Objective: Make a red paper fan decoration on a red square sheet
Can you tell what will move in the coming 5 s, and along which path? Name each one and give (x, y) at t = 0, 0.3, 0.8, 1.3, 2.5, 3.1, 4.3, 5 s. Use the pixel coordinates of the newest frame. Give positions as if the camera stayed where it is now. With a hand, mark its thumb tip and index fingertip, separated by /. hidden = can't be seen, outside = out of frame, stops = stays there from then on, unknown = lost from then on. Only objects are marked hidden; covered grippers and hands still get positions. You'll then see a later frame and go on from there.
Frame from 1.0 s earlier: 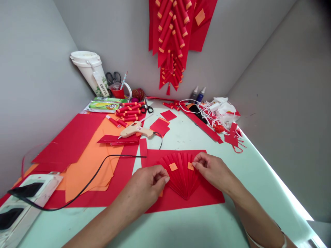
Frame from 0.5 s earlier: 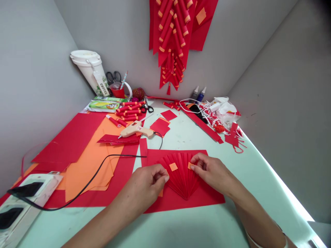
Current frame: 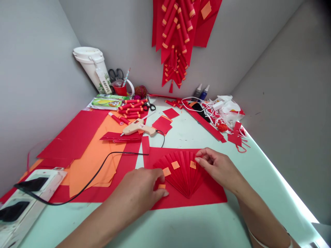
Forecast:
small orange paper square: (162, 187) (162, 191) (166, 199) (188, 197) (182, 173) (211, 158) (205, 170) (205, 169)
left hand: (164, 190)/(161, 187) (158, 194)/(160, 190) (167, 198)/(162, 199) (183, 198)/(179, 202) (178, 177)/(174, 181) (183, 195)/(185, 194) (181, 198)/(188, 197) (182, 197)/(189, 197)
right hand: (198, 159)/(197, 159) (197, 158)/(197, 160) (197, 157)/(197, 159) (184, 191)/(181, 194) (184, 176)/(184, 173) (210, 162)/(212, 164) (213, 171)/(216, 174) (211, 170)/(215, 173)

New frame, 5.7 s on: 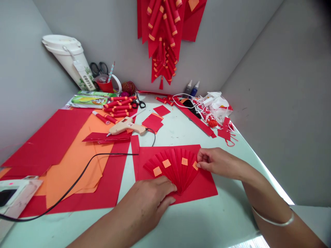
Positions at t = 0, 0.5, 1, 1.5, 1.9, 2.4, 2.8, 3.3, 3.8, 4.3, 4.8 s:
black glue gun cord: (94, 157) (94, 157) (94, 157) (94, 157) (94, 157) (94, 157) (94, 157) (94, 157) (91, 161) (85, 165) (67, 172)
left hand: (174, 197)/(178, 198) (174, 197)/(178, 199) (174, 196)/(178, 198) (175, 196)/(178, 200) (174, 197)/(178, 199) (176, 197)/(183, 200) (179, 202)/(176, 209) (170, 187)/(156, 203) (127, 157)/(129, 157) (123, 154)/(122, 159) (110, 155)/(110, 159)
right hand: (201, 165)/(203, 166) (197, 166)/(198, 167) (197, 166)/(197, 167) (196, 166)/(197, 167) (198, 165)/(197, 165) (203, 162)/(203, 163) (195, 144)/(196, 146) (194, 142)/(194, 145) (195, 147)/(194, 148) (195, 150)/(194, 149) (195, 152)/(194, 152)

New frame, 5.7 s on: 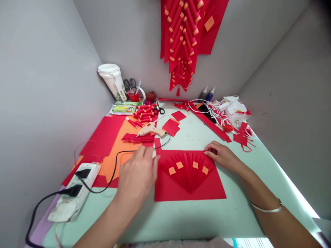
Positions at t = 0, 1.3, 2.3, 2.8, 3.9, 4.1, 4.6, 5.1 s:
left hand: (155, 158)/(153, 156) (171, 174)/(169, 173) (176, 187)/(178, 177) (176, 185)/(178, 174) (174, 184)/(176, 174) (175, 184)/(176, 173) (174, 184)/(177, 173) (172, 184)/(174, 176)

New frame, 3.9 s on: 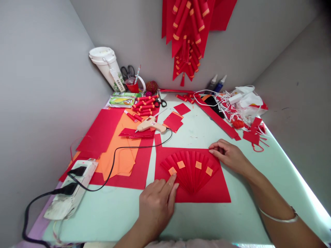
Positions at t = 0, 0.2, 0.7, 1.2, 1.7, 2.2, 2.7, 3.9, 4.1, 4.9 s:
left hand: (174, 186)/(176, 175) (175, 185)/(177, 174) (174, 186)/(177, 175) (171, 186)/(173, 177) (171, 186)/(173, 177) (170, 185)/(172, 177) (169, 184)/(170, 177) (173, 186)/(175, 176) stops

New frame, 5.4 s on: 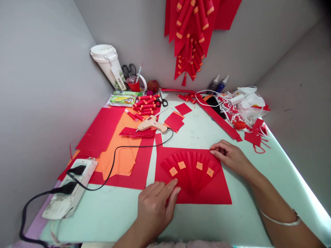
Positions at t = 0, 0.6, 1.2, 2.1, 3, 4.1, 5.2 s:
left hand: (176, 190)/(178, 182) (179, 196)/(183, 194) (182, 202)/(176, 218) (181, 199)/(176, 216) (181, 201)/(177, 217) (202, 216)/(205, 206) (200, 208)/(205, 203)
right hand: (212, 151)/(211, 151) (212, 151)/(211, 151) (212, 151)/(211, 151) (213, 150)/(211, 151) (213, 148)/(211, 149) (219, 156)/(216, 154) (216, 175)/(209, 166)

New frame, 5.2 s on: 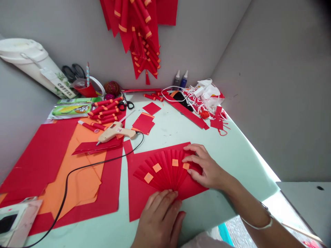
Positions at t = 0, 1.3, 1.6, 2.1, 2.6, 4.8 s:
left hand: (179, 211)/(184, 204) (178, 210)/(183, 205) (179, 210)/(183, 205) (180, 212)/(183, 207) (186, 220)/(183, 223) (175, 221)/(169, 239)
right hand: (192, 170)/(184, 163) (191, 171)/(184, 162) (190, 171)/(184, 162) (191, 170)/(185, 162) (195, 160)/(193, 157) (196, 156)/(196, 157)

